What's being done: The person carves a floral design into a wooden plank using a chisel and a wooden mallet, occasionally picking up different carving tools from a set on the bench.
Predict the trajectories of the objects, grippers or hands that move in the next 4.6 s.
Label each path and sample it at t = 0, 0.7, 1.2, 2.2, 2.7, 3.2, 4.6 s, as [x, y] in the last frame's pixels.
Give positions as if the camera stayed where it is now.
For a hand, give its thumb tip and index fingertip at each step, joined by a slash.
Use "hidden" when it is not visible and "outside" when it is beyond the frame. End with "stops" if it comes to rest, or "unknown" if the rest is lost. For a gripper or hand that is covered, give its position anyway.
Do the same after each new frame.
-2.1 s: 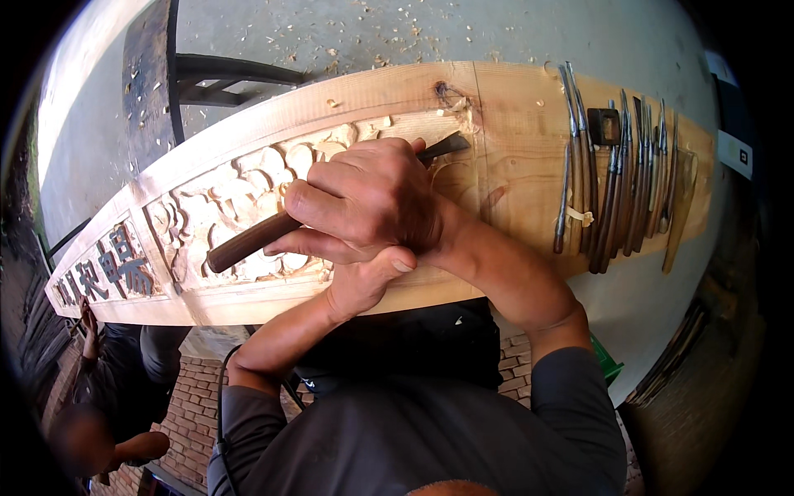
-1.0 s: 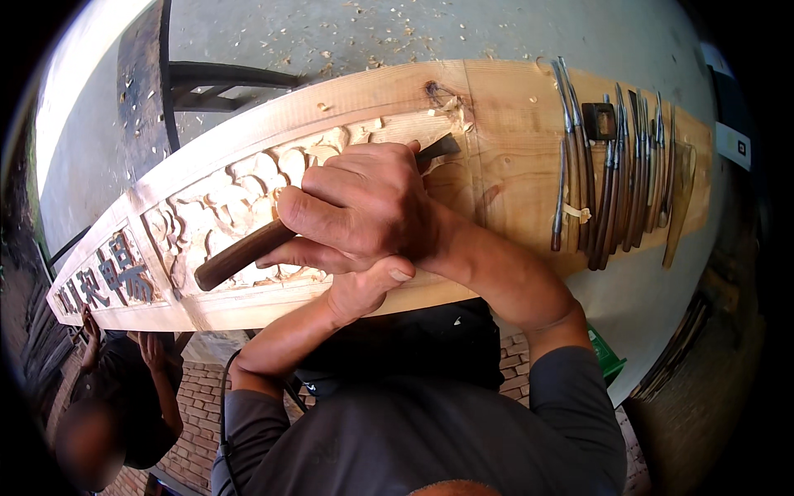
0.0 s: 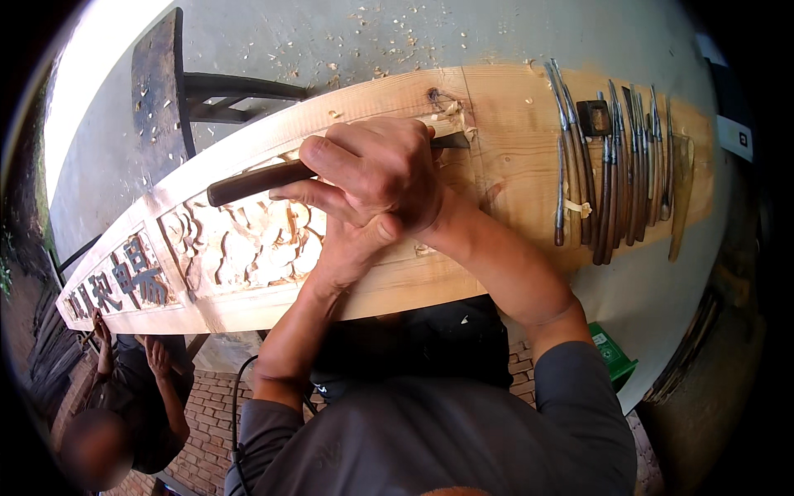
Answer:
flat chisel with dark wooden handle: [341, 164] [350, 202] [355, 184] [339, 199] [339, 196] [336, 184] [365, 150]
left hand: [386, 231]/[388, 158] [408, 267]/[397, 173] [408, 270]/[382, 175] [404, 279]/[393, 189] unknown
right hand: [285, 200]/[318, 162] [303, 240]/[317, 194] [311, 215]/[305, 171] [307, 248]/[291, 229] [303, 232]/[277, 207] [301, 219]/[271, 191] [316, 158]/[314, 129]

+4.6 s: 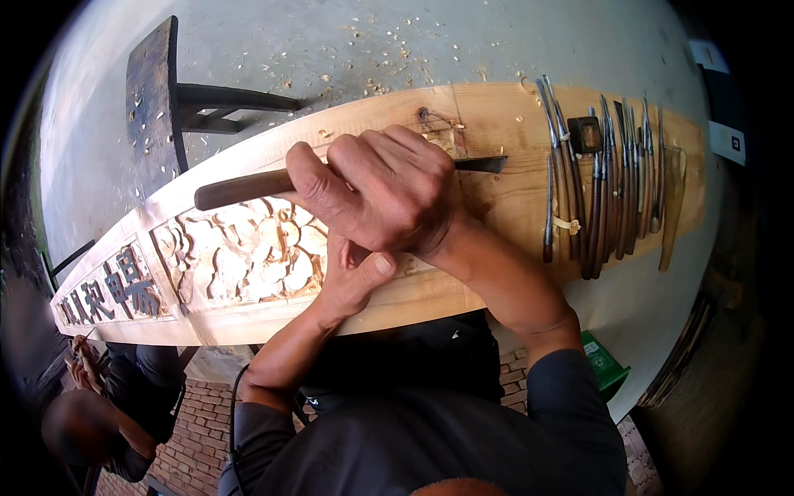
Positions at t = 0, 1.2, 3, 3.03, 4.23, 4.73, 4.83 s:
flat chisel with dark wooden handle: [354, 174] [695, 196] [667, 295] [667, 291] [519, 73] [516, 83] [515, 83]
left hand: [381, 261]/[380, 183] [558, 175]/[558, 144] [573, 143]/[566, 102] [573, 146]/[565, 105] [481, 115]/[477, 106] [482, 117]/[482, 104] [484, 116]/[484, 104]
right hand: [306, 180]/[304, 153] [720, 208]/[704, 180] [666, 293]/[677, 276] [669, 291]/[679, 274] [554, 32]/[517, 24] [562, 38]/[529, 43] [563, 37]/[528, 43]

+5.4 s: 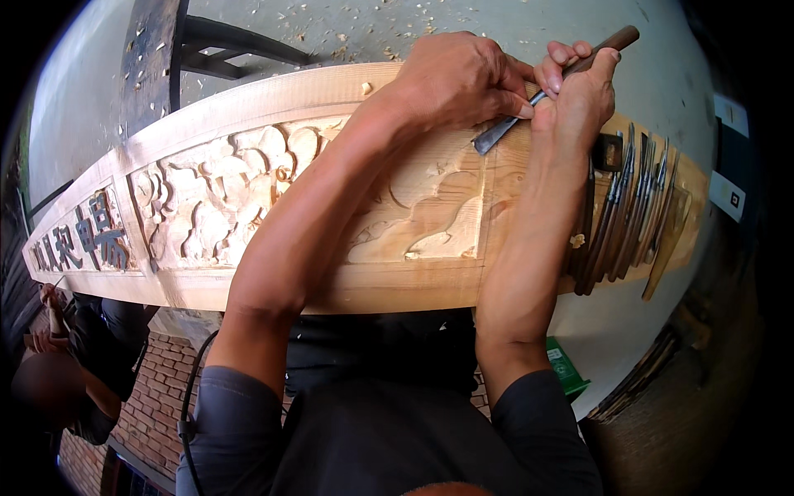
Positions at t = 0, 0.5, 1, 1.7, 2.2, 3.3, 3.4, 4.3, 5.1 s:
flat chisel with dark wooden handle: [557, 84] [555, 84] [551, 88] [562, 94] [559, 91] [527, 81] [556, 94] [566, 96] [554, 88]
left hand: [521, 107]/[517, 101] [520, 112]/[508, 101] [515, 125]/[512, 115] [526, 122]/[519, 105] [517, 112]/[514, 111] [492, 133]/[488, 120] [504, 108]/[502, 104] [491, 24]/[505, 34] [429, 69]/[441, 65]
right hand: [608, 46]/[575, 49] [605, 44]/[572, 48] [604, 46]/[567, 52] [628, 64]/[583, 61] [627, 56]/[580, 56] [596, 31]/[552, 48] [619, 49]/[591, 63] [628, 70]/[591, 62] [612, 49]/[578, 43]

